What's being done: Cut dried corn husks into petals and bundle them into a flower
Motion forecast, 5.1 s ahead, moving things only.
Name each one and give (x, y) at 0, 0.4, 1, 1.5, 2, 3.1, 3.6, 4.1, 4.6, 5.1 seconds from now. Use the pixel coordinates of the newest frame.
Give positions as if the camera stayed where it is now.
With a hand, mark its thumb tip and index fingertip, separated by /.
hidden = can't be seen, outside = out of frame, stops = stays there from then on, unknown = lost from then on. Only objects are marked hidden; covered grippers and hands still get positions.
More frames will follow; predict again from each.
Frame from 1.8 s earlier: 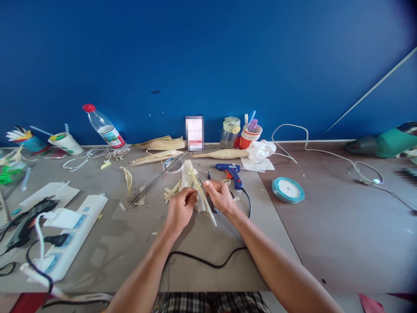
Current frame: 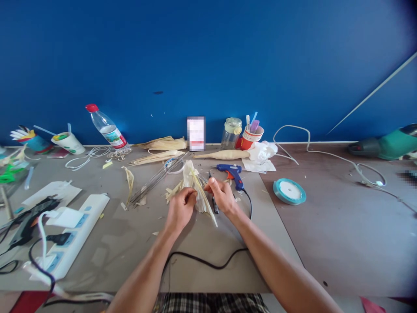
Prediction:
right hand: (210, 179)/(205, 193) (203, 185)/(206, 196) (209, 180)/(203, 185) (199, 190)/(198, 188) (202, 188)/(199, 190) (204, 187)/(202, 192) (204, 187)/(200, 187) (201, 185)/(203, 198) (203, 187)/(201, 193) (204, 187)/(200, 181)

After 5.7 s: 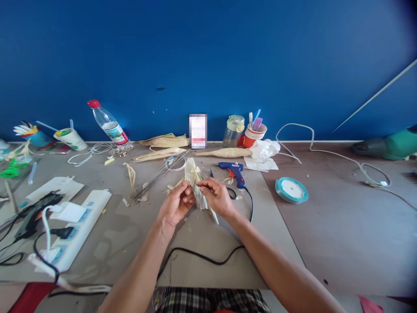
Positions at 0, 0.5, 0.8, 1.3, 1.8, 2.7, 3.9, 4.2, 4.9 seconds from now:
long narrow yellowish corn husk: hidden hidden hidden hidden (207, 176) (209, 191) (207, 195) stops
left hand: (189, 184)/(188, 187) (189, 184)/(188, 186) (186, 183)/(185, 186) (182, 184)/(179, 174) (179, 183)/(180, 181) (178, 187)/(177, 185) (201, 192)/(200, 193) (201, 194)/(196, 194) (200, 198)/(194, 199)
right hand: (202, 188)/(197, 187) (201, 188)/(195, 189) (203, 186)/(197, 188) (204, 194)/(205, 184) (214, 183)/(214, 171) (212, 184)/(210, 175) (201, 189)/(205, 192) (201, 192)/(203, 194) (199, 194)/(203, 195)

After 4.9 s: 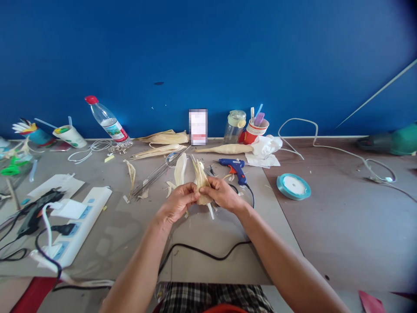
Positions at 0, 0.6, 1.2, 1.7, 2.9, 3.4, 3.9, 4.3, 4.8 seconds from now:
broad tan corn husk piece: (201, 184) (202, 186) (225, 168) (201, 173) hidden hidden hidden hidden hidden
narrow corn husk strip: hidden hidden (177, 183) (182, 191) (200, 187) stops
left hand: (200, 195)/(195, 195) (195, 196)/(193, 196) (180, 181)/(179, 182) (192, 184)/(192, 185) (205, 196)/(202, 199) (210, 199)/(200, 201) (205, 192)/(206, 196) (206, 196)/(205, 197) (209, 198)/(202, 201)
right hand: (199, 191)/(203, 192) (200, 190)/(202, 192) (221, 167)/(222, 169) (202, 182)/(203, 180) (201, 183)/(207, 188) (201, 184)/(206, 189) (204, 180)/(210, 185) stops

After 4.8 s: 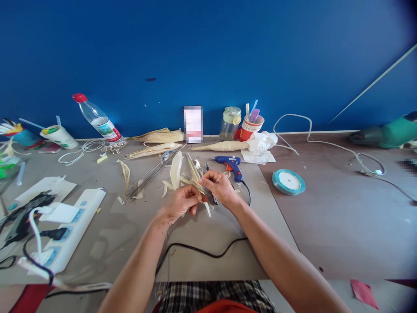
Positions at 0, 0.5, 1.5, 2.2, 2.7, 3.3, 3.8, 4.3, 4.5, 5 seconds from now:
narrow corn husk strip: (199, 187) (200, 189) (196, 184) (197, 189) (197, 190) (199, 195) (200, 198) (201, 198) (202, 198) (197, 188)
wide whitish corn husk: (175, 170) (175, 170) (175, 170) (175, 170) (175, 170) (162, 172) stops
left hand: (205, 197)/(198, 200) (206, 201)/(206, 199) (194, 184)/(190, 188) (197, 188)/(195, 189) (197, 189)/(195, 192) (201, 197)/(198, 198) (202, 199)/(200, 202) (205, 199)/(201, 202) (205, 198)/(201, 201) (197, 188)/(194, 192)
right hand: (199, 180)/(205, 185) (198, 181)/(205, 186) (199, 184)/(205, 189) (198, 197)/(205, 200) (197, 196)/(205, 199) (198, 204)/(212, 202) (199, 205)/(212, 204) (201, 207)/(212, 204) (201, 207)/(212, 205) (199, 194)/(201, 196)

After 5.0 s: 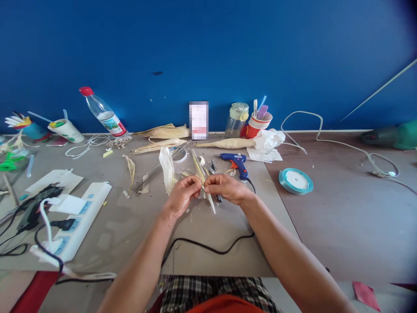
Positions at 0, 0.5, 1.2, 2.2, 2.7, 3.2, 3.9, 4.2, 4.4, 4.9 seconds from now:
left hand: (203, 184)/(199, 188) (204, 183)/(201, 187) (205, 184)/(200, 187) (202, 184)/(202, 184) (199, 183)/(201, 184) (200, 183)/(201, 184) (201, 185)/(201, 184) (200, 187)/(202, 187) (201, 182)/(202, 183) (192, 172)/(197, 190)
right hand: (204, 190)/(207, 192) (205, 181)/(208, 184) (205, 180)/(207, 183) (205, 181)/(205, 184) (204, 183)/(204, 187) (205, 181)/(206, 185) stops

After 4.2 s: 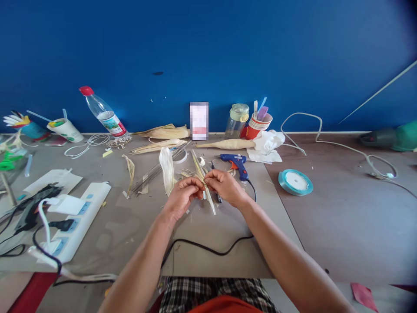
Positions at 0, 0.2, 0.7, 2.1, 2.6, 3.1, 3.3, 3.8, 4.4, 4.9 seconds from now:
left hand: (201, 188)/(202, 188) (201, 183)/(202, 184) (192, 173)/(197, 191) (201, 182)/(201, 185) (203, 186)/(203, 187) (197, 179)/(197, 182) (196, 178)/(195, 180) (196, 179)/(196, 180) (195, 177)/(194, 179) (199, 180)/(198, 182)

